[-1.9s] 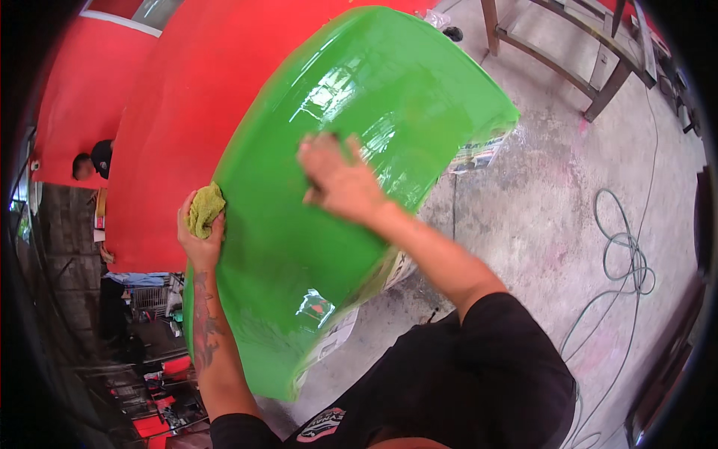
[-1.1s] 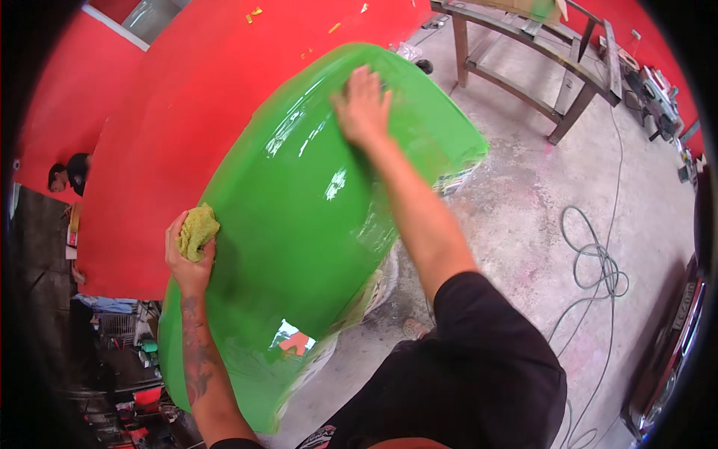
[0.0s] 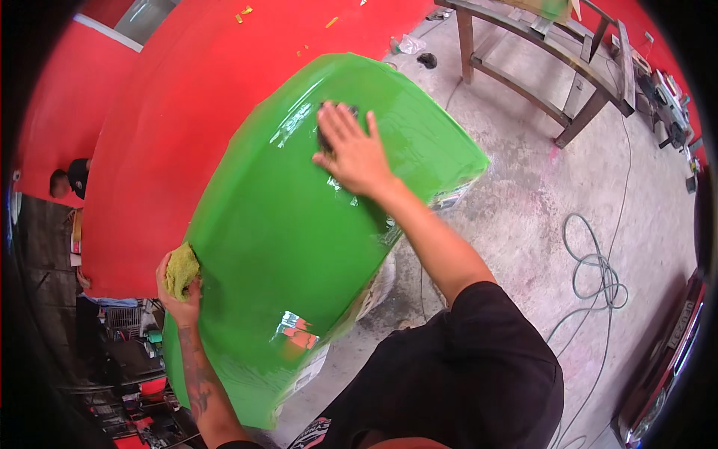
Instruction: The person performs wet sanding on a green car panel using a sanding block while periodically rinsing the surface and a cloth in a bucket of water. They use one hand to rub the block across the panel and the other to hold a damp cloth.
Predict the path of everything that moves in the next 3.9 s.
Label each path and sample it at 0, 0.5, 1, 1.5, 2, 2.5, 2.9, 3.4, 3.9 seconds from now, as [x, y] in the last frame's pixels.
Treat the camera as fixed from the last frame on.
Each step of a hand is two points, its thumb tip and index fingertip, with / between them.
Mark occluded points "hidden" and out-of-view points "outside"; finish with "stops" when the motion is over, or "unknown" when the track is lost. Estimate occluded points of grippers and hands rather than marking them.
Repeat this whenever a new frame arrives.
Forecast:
black sanding block: [335, 125] [377, 83] [369, 80] [394, 125] [422, 151] [457, 154] [455, 160] [470, 157] [435, 120]
right hand: [321, 142]/[338, 100] [351, 88]/[381, 69] [343, 98]/[366, 68] [377, 136]/[401, 106] [400, 167]/[422, 138] [428, 159]/[452, 140] [429, 167]/[452, 146] [441, 153]/[465, 138] [397, 139]/[422, 110]

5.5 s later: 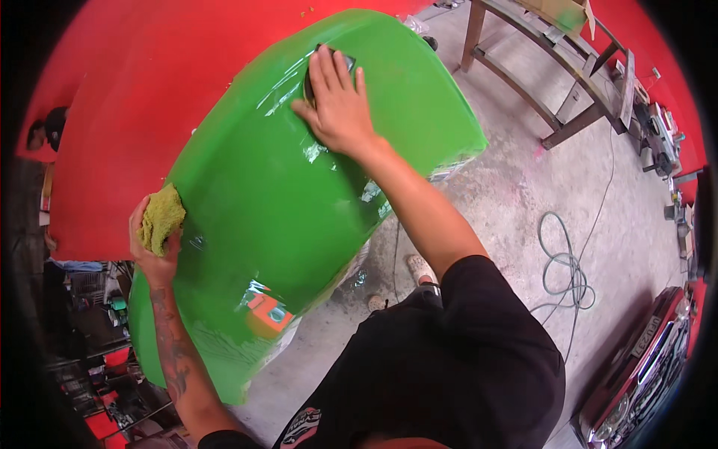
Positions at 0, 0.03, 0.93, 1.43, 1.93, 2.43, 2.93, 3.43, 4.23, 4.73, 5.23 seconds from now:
black sanding block: [329, 76] [329, 73] [237, 160] [250, 148] [270, 148] [397, 38] [400, 34] [403, 52] [381, 76] [404, 60] [399, 33]
right hand: [313, 81]/[342, 40] [310, 83]/[338, 40] [239, 186]/[224, 141] [247, 177]/[243, 126] [262, 178]/[255, 125] [367, 49]/[395, 23] [376, 42]/[398, 24] [379, 59]/[405, 40] [355, 83]/[378, 55] [373, 68]/[396, 41] [354, 49]/[381, 22]

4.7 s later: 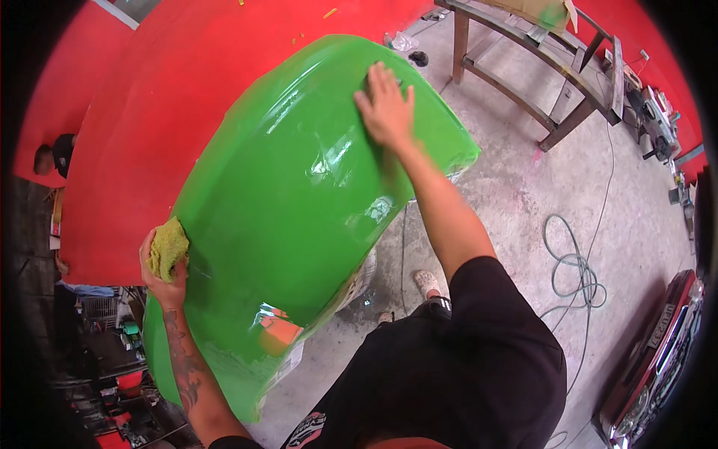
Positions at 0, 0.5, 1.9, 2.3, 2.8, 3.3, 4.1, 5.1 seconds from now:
black sanding block: [383, 84] [375, 58] [313, 203] [330, 283] [383, 221] [430, 166] [461, 155] [427, 120]
right hand: [354, 95]/[374, 66] [334, 79]/[357, 50] [309, 232]/[302, 190] [335, 287]/[322, 258] [368, 231]/[384, 196] [408, 171]/[431, 150] [441, 155]/[458, 142] [416, 131]/[431, 109]

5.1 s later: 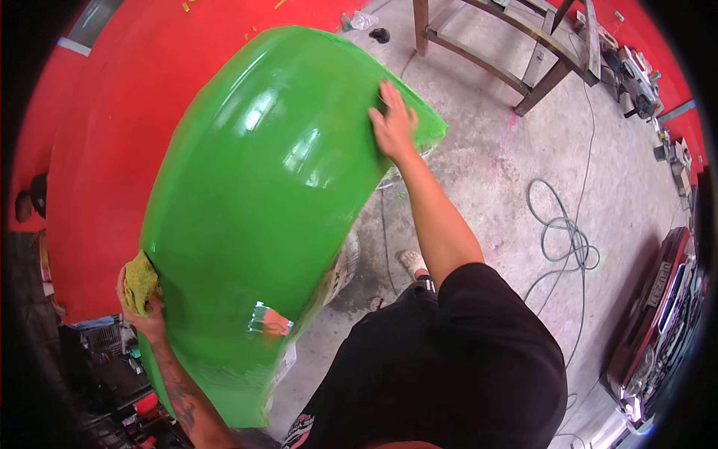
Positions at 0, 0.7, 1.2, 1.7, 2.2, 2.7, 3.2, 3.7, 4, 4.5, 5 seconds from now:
yellow-green cloth: [139, 282] [140, 279] [141, 279] [145, 276] [145, 275] [146, 273] [145, 268] [139, 262] [140, 256] [139, 260] [139, 270]
black sanding block: [388, 100] [360, 80] [324, 48] [278, 77] [215, 214] [242, 268] [279, 265] [293, 298] [310, 270] [311, 278] [344, 217]
left hand: [148, 285]/[122, 268] [151, 285]/[122, 265] [152, 284]/[123, 263] [157, 282]/[127, 262] [155, 280]/[126, 262] [155, 273]/[128, 257] [155, 269]/[129, 255] [149, 262]/[125, 247] [148, 258]/[124, 243] [145, 263]/[124, 247] [144, 275]/[121, 259]
right hand: [377, 113]/[391, 88] [317, 75]/[338, 52] [297, 61]/[324, 35] [258, 114]/[260, 70] [221, 243]/[198, 205] [252, 286]/[225, 255] [280, 276]/[263, 241] [296, 311]/[279, 285] [295, 297]/[299, 259] [299, 290]/[308, 253] [325, 225]/[344, 187]

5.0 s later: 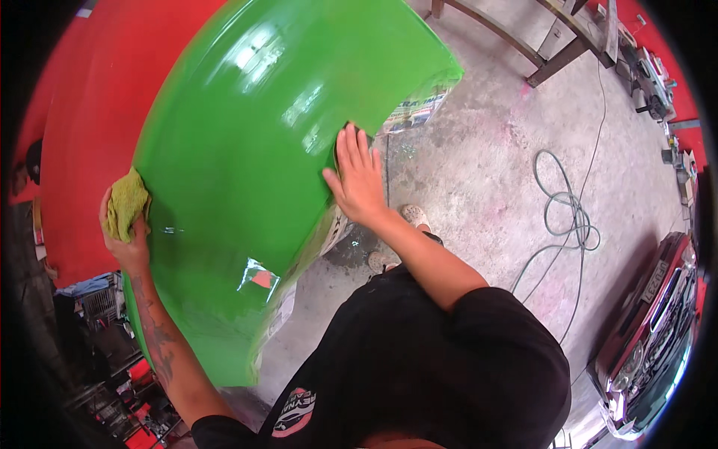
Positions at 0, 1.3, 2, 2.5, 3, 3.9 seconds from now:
yellow-green cloth: [127, 203] [119, 225] [118, 225] [120, 223] [123, 225] [130, 216]
black sanding block: [352, 147] [415, 53] [434, 71] [416, 44] [421, 48] [208, 118]
left hand: [132, 209]/[109, 192] [128, 231]/[103, 216] [128, 229]/[103, 214] [129, 229]/[104, 214] [134, 228]/[106, 212] [141, 222]/[112, 208]
right hand: [331, 154]/[354, 116] [400, 65]/[412, 39] [422, 81]/[433, 56] [392, 44]/[411, 28] [397, 48]/[416, 31] [218, 143]/[194, 97]

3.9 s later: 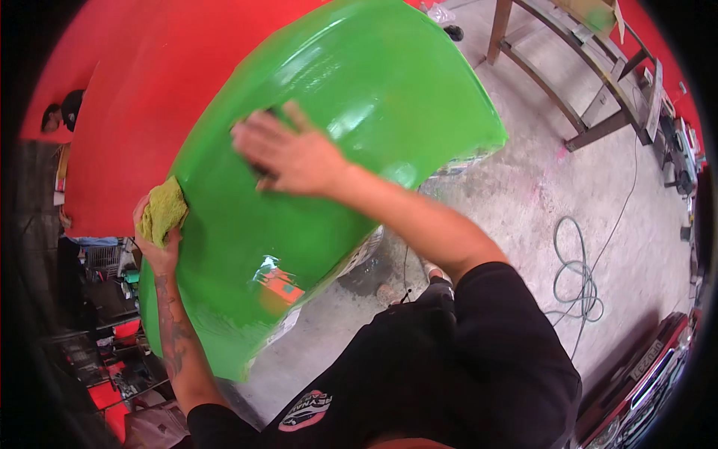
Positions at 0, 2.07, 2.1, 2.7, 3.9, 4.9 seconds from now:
yellow-green cloth: [164, 210] [142, 291] [143, 289] [147, 285] [147, 260] [151, 252]
black sanding block: [259, 140] [167, 303] [167, 295] [176, 217] [203, 307] [234, 309]
left hand: [174, 219]/[146, 196] [147, 293]/[136, 280] [148, 292]/[137, 279] [149, 290]/[137, 277] [151, 266]/[139, 252] [161, 262]/[143, 237]
right hand: [265, 166]/[249, 117] [172, 315]/[154, 291] [173, 308]/[155, 283] [168, 236]/[167, 211] [207, 321]/[193, 299] [242, 321]/[225, 303]

